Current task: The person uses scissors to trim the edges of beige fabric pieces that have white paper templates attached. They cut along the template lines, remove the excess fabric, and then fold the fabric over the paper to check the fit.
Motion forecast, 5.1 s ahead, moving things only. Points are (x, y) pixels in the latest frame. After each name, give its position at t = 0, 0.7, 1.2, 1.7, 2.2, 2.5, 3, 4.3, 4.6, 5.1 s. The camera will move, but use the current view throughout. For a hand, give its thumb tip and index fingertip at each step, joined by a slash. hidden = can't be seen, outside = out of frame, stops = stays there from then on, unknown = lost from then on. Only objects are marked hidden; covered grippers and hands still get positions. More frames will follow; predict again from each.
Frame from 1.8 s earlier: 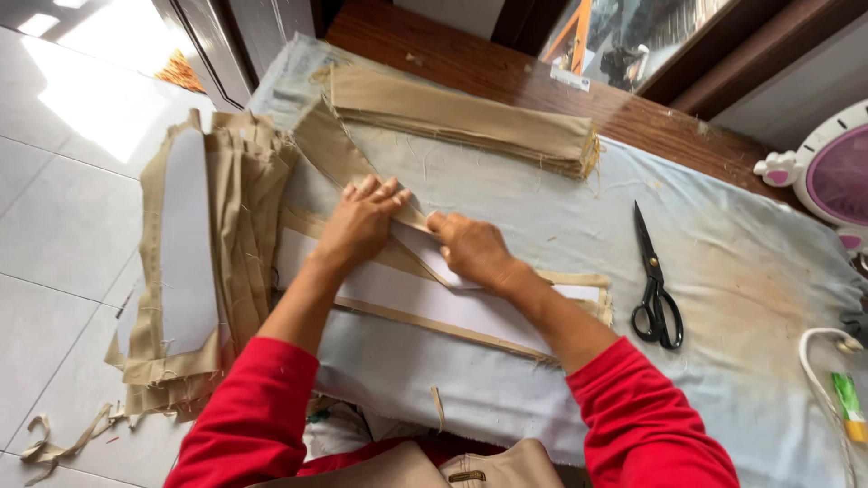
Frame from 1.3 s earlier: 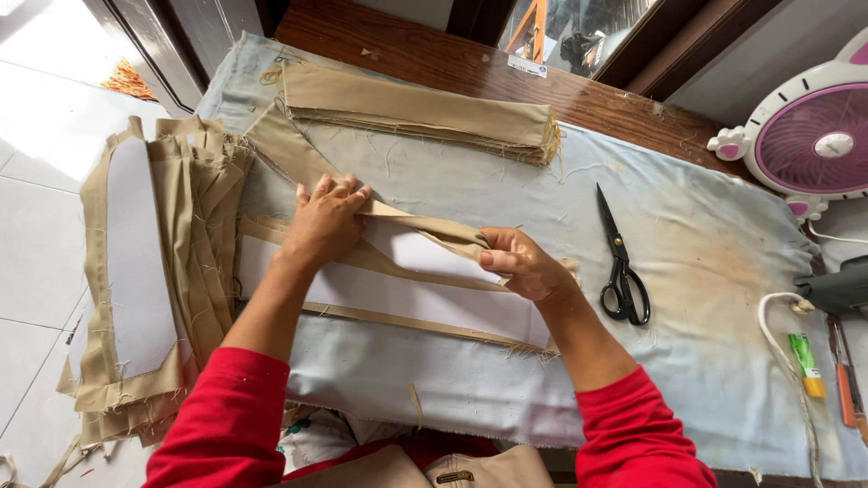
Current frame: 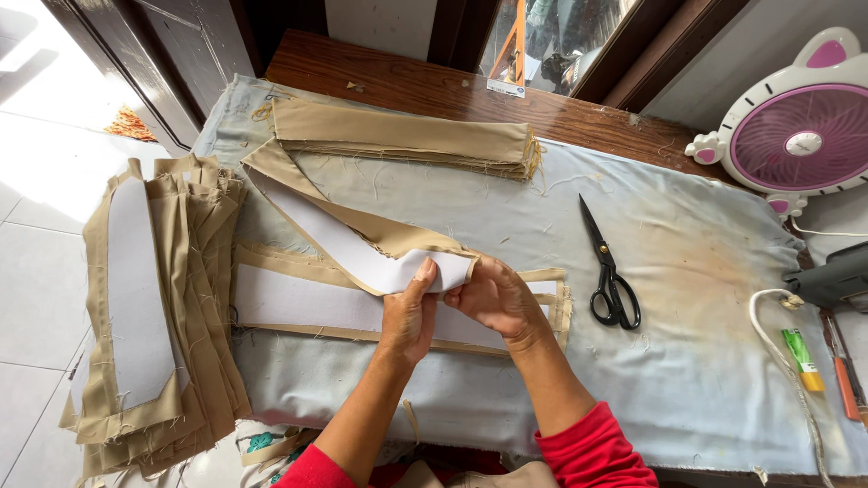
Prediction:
beige fabric collar piece with white template: (353, 236) (357, 235) (362, 231) (352, 232) (354, 230) (356, 229) (362, 215) (373, 207) (381, 226) (379, 225)
left hand: (434, 256)/(432, 241) (447, 254)/(452, 251) (460, 260)/(471, 258) (433, 285)/(438, 268) (432, 282)/(442, 272) (446, 286)/(442, 259) (436, 271)/(430, 266) (454, 231)/(444, 235) (435, 242)/(425, 246) (417, 229)/(420, 243)
right hand: (468, 263)/(455, 260) (476, 247)/(477, 243) (472, 267)/(463, 265) (438, 282)/(432, 285) (444, 275)/(434, 278) (445, 270)/(435, 267) (439, 276)/(441, 262) (462, 258)/(468, 244) (462, 237)/(475, 240) (461, 263)/(469, 259)

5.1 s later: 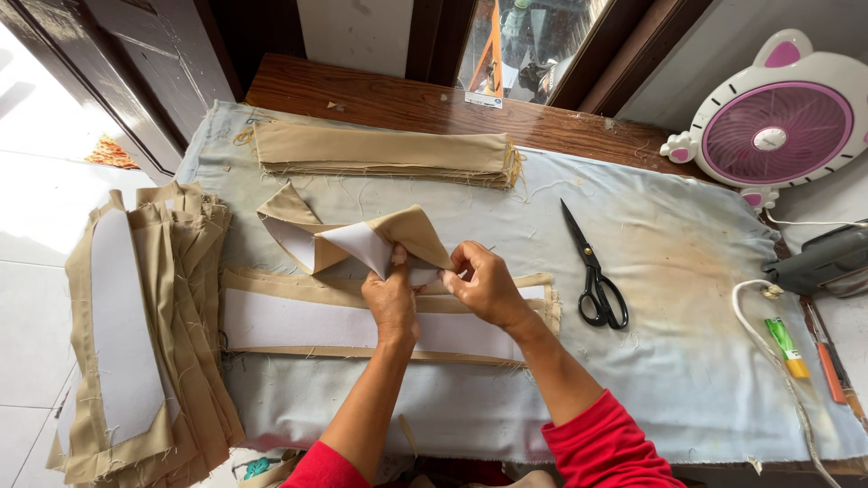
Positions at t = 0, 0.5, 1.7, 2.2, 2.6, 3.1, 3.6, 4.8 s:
beige fabric collar piece with white template: (364, 241) (371, 230) (392, 227) (328, 293) (312, 305) (300, 316) stops
left hand: (401, 244)/(406, 257) (356, 214)/(367, 205) (273, 235)/(239, 205) (466, 268)/(450, 261) (431, 269)/(430, 261) (418, 303)/(422, 285) (416, 308)/(419, 288) (421, 327)/(409, 318)
right hand: (448, 274)/(455, 270) (483, 254)/(499, 234) (542, 253)/(545, 260) (464, 275)/(471, 293) (445, 272)/(451, 257) (458, 273)/(451, 282) (454, 279)/(452, 284) (448, 257)/(444, 261)

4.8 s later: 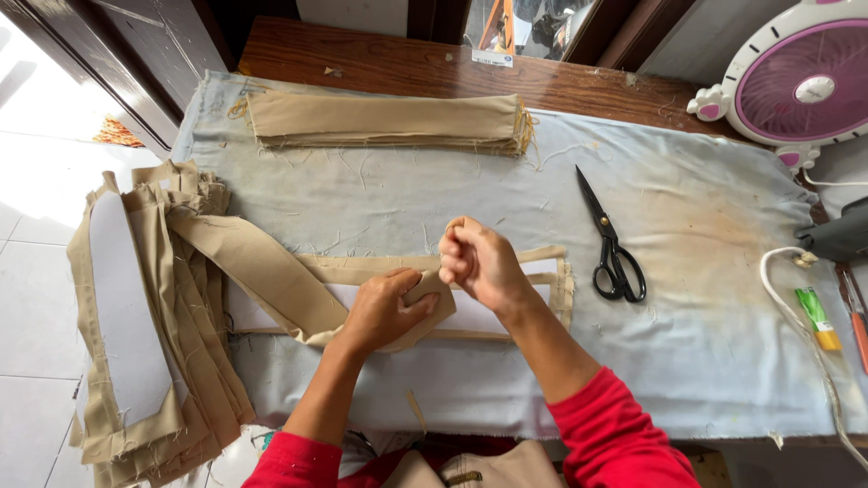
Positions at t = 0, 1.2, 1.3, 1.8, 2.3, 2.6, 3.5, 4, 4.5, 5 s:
beige fabric collar piece with white template: (301, 296) (297, 293) (299, 291) (309, 293) (312, 294) (316, 296) (313, 297) (321, 317) (311, 313) (330, 301)
left hand: (428, 305)/(415, 296) (364, 232)/(379, 254) (370, 237)/(384, 259) (393, 244)/(398, 256) (398, 253)/(402, 263) (406, 261)/(406, 242) (375, 241)/(390, 244) (428, 296)/(425, 279) (418, 311)/(420, 299) (429, 306)/(422, 303)
right hand: (454, 233)/(450, 238) (421, 295)/(423, 241) (427, 290)/(423, 240) (413, 236)/(408, 246) (421, 249)/(426, 272) (425, 252)/(431, 277) (415, 304)/(408, 283) (429, 258)/(428, 259) (455, 280)/(444, 288) (453, 231)/(454, 240)

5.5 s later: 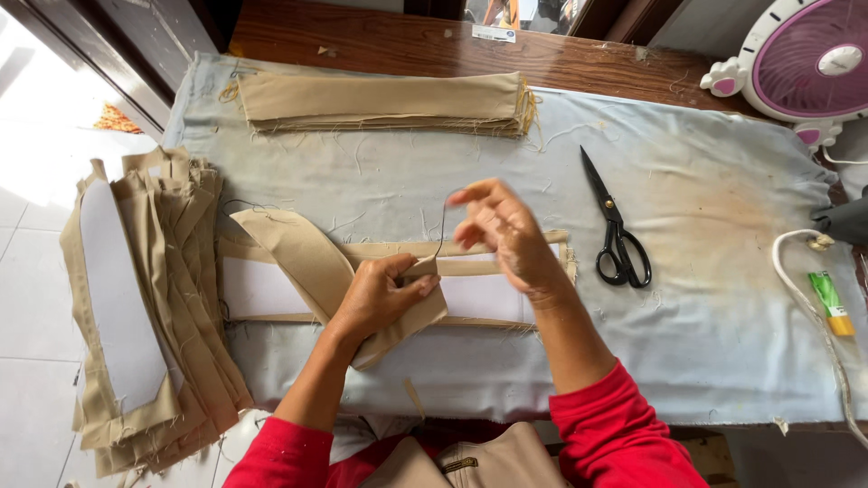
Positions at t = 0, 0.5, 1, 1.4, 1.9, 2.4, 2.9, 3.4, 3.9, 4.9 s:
beige fabric collar piece with white template: (330, 285) (306, 282) (415, 221) (380, 238) (367, 237) (378, 256) (385, 246) (377, 246) (383, 243) (362, 173)
left hand: (427, 290)/(418, 288) (422, 275)/(415, 282) (347, 248)/(356, 235) (316, 257)/(308, 217) (327, 244)/(331, 246) (374, 261)/(382, 241) (275, 229)/(259, 235) (243, 205)/(246, 218) (200, 198)/(233, 215) (200, 178)/(208, 176)
right hand: (473, 206)/(466, 205) (484, 213)/(481, 226) (652, 137)/(641, 151) (536, 195)/(551, 174) (441, 233)/(437, 230) (429, 250)/(423, 241) (523, 209)/(540, 214) (543, 187)/(546, 194) (612, 187)/(583, 209) (559, 90)/(561, 116)

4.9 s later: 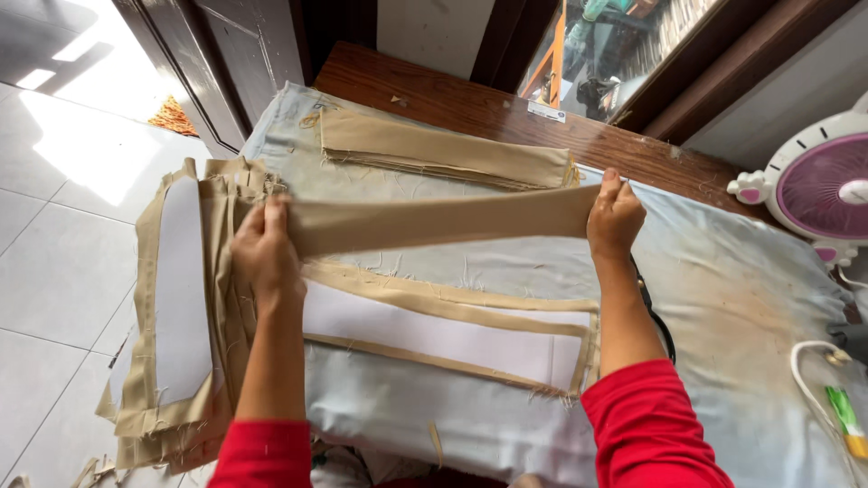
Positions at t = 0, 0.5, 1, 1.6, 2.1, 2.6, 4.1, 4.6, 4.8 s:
beige fabric collar piece with white template: (441, 220) (450, 171) (446, 149) (440, 148) (466, 154) stops
beige fabric collar piece with white template: (434, 335) (434, 335) (434, 335) (434, 335) (434, 335) (434, 335) (429, 323) (432, 312) (417, 334)
left hand: (278, 194)/(283, 193) (338, 130)/(332, 135) (324, 115)/(316, 118) (304, 103)/(304, 104) (371, 218)/(350, 200) (351, 290)/(309, 218) (274, 337)/(206, 278) (399, 363)/(399, 341) (394, 309)/(410, 297)
right hand: (614, 174)/(610, 197) (570, 165)/(573, 190) (568, 155)/(575, 159) (578, 155)/(591, 157) (645, 318)/(642, 321) (548, 369)/(569, 299) (528, 364)/(531, 367) (544, 344)/(544, 352) (543, 397)/(549, 399)

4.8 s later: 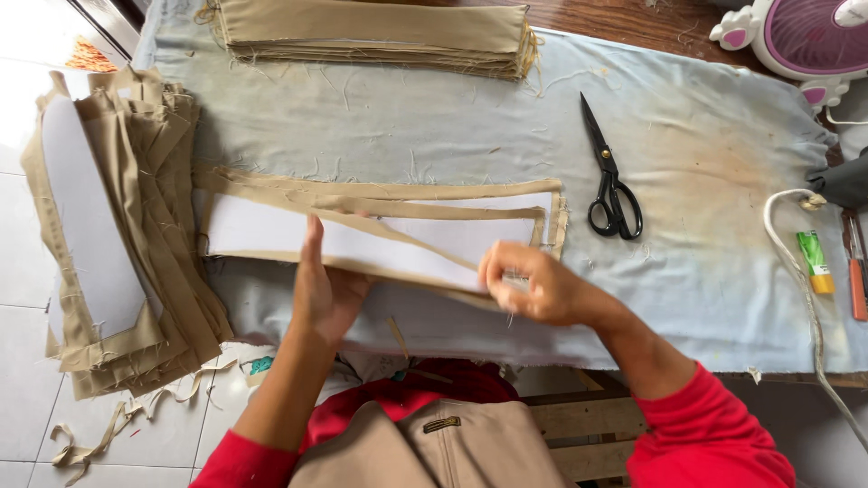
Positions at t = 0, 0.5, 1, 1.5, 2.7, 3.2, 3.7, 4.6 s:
beige fabric collar piece with white template: (359, 247) (318, 121) (333, 103) (337, 87) (276, 184) (264, 197) (270, 200) (270, 208)
black tailor scissors: (609, 172) (609, 172) (609, 172) (613, 174) (448, 287) (421, 278) (423, 275) (428, 254)
left hand: (320, 222)/(345, 209) (268, 26)/outside (358, 190)/(351, 186) (363, 133)/(370, 152) (378, 179)/(365, 158) (365, 186)/(369, 180) (364, 182)/(365, 163) (364, 169)/(359, 157)
right hand: (489, 290)/(497, 291) (440, 258)/(449, 270) (416, 199)/(416, 201) (607, 227)/(628, 216) (446, 353)/(449, 341) (423, 331)/(438, 336) (425, 331)/(442, 337) (427, 322)/(446, 329)

